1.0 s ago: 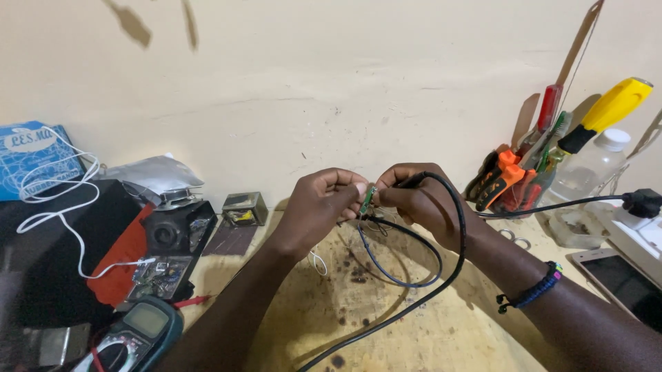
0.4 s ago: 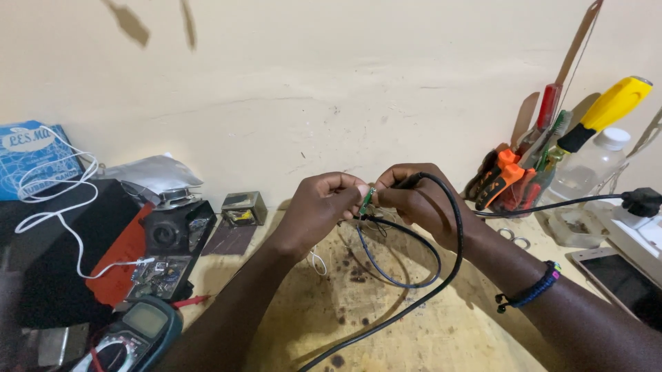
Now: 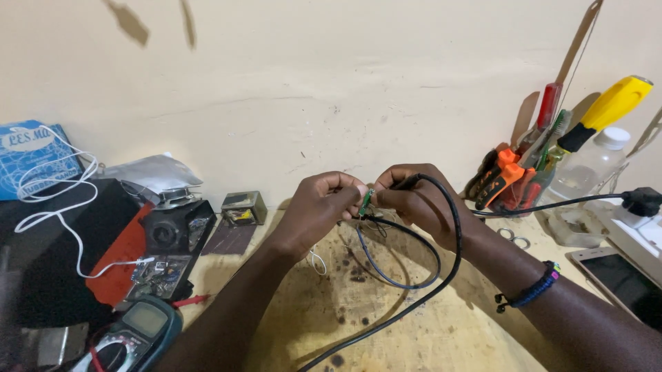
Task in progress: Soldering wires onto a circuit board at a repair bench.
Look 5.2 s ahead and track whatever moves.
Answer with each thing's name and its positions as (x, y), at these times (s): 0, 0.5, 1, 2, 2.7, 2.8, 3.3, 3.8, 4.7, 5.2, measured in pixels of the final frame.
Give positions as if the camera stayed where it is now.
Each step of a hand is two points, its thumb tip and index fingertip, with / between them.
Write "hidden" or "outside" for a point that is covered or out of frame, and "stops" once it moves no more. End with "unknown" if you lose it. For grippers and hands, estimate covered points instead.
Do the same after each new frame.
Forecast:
black corded soldering iron: (407, 183) (407, 182) (412, 179) (401, 151) stops
right hand: (371, 199)/(373, 202) (370, 199)/(372, 201) (372, 186)/(370, 197) (389, 169)/(374, 156) (375, 180)/(369, 157) (374, 181)/(370, 159) (376, 181)/(372, 161) (375, 181)/(372, 163) stops

